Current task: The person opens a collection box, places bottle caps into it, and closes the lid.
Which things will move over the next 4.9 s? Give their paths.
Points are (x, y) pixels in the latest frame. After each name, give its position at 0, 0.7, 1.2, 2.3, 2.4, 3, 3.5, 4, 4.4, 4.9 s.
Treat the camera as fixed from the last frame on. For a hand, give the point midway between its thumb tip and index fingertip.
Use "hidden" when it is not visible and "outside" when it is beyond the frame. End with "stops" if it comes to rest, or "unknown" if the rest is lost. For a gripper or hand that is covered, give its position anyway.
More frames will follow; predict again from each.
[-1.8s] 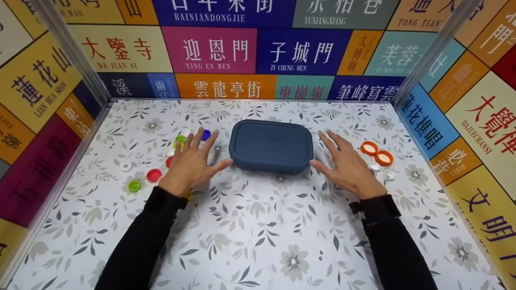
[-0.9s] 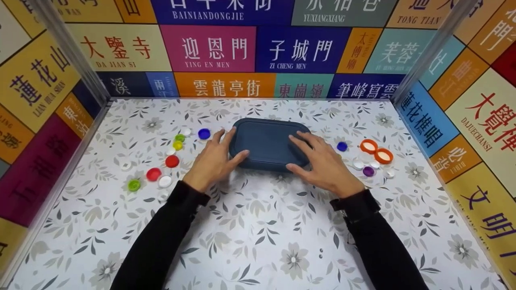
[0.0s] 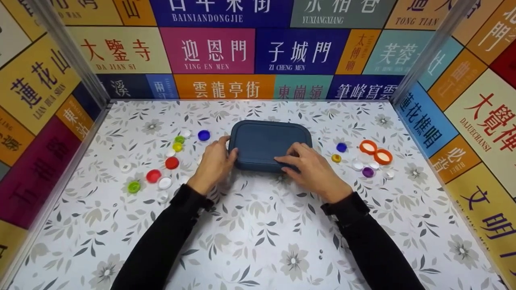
dark blue box base: (266, 168) (266, 175) (269, 181) (271, 187) (271, 187) (256, 188) stops
dark blue box lid: (271, 143) (270, 149) (272, 154) stops
left hand: (238, 138) (239, 146) (240, 153) (249, 160) stops
right hand: (284, 161) (288, 165) (290, 173) (293, 179) (293, 178) (267, 179) (263, 177) (262, 177) (262, 176) (263, 172)

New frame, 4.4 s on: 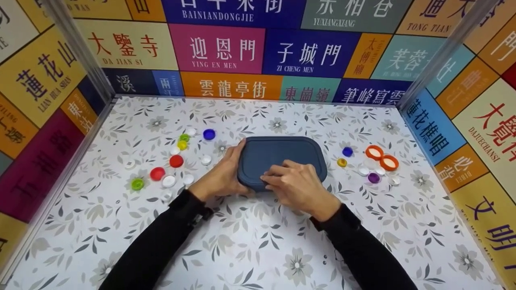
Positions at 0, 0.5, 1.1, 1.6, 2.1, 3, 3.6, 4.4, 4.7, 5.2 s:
dark blue box base: (260, 190) (261, 189) (261, 188) (261, 188) (261, 188) (276, 168) stops
dark blue box lid: (282, 160) (282, 158) (283, 157) (283, 157) (284, 156) (280, 135) (323, 108) (329, 106) (328, 111) (322, 123)
left hand: (254, 162) (254, 161) (248, 159) (249, 162) (247, 162) stops
right hand: (268, 178) (270, 174) (271, 172) (272, 172) (279, 167) (306, 142) (345, 117) (352, 110) (350, 112) (350, 122)

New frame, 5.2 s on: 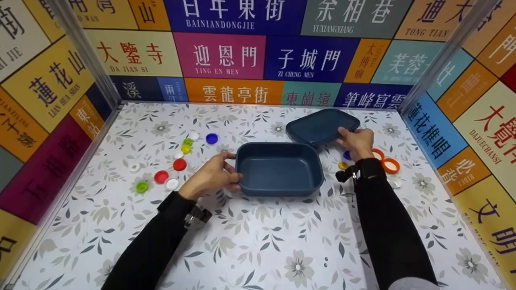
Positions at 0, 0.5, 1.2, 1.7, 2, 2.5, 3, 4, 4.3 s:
blue bottle cap: (347, 155) (347, 155) (347, 155) (347, 155) (347, 155) (347, 155) (348, 154) (347, 147) (335, 153)
right hand: (350, 125) (345, 129) (349, 130) (347, 126) (351, 128) (348, 139) (342, 146) (339, 143) (325, 139)

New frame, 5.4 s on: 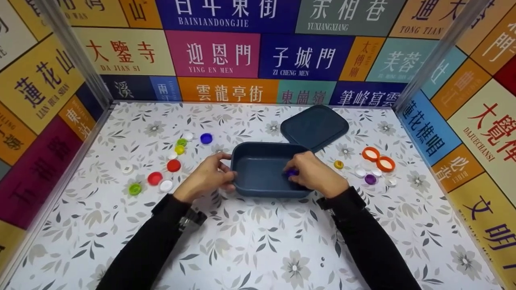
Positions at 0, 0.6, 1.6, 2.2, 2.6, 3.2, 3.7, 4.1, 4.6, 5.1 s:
yellow bottle cap: (339, 164) (339, 164) (339, 164) (339, 164) (337, 163) (335, 159) (328, 150) (320, 151) (301, 167) (297, 181)
right hand: (291, 171) (302, 154) (336, 150) (336, 158) (336, 160) (336, 155) (329, 148) (321, 149) (304, 165) (297, 180)

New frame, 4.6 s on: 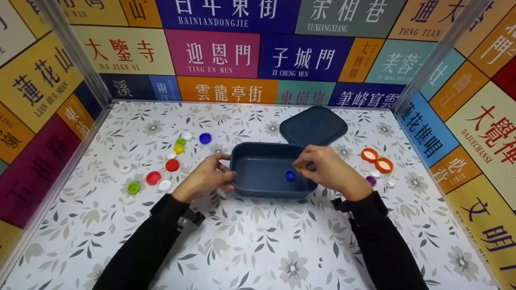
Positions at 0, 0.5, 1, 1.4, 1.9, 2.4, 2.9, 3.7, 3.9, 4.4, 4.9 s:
yellow bottle cap: (300, 168) (296, 181) (296, 184) stops
orange cap with white liner: (369, 155) (369, 155) (369, 155) (369, 155) (369, 155) (369, 155) (369, 155) (368, 153) (367, 152) (365, 148) (352, 143)
right hand: (302, 165) (296, 181) (295, 182) (301, 170) (321, 151) (348, 141) (363, 143) (366, 147) (366, 147) (363, 140) (351, 137)

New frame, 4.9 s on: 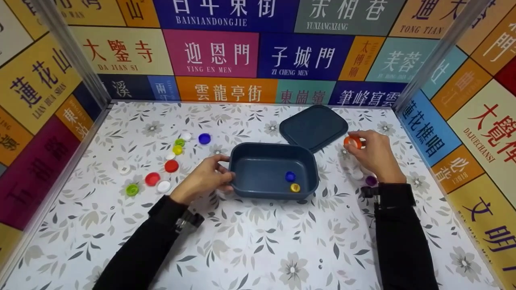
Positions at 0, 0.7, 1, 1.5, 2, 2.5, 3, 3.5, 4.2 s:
orange cap with white liner: (352, 143) (325, 145) (308, 150) (287, 165) (278, 181) stops
right hand: (352, 137) (324, 140) (306, 145) (286, 162) (278, 179) (279, 175) (289, 159) (305, 145) (345, 133)

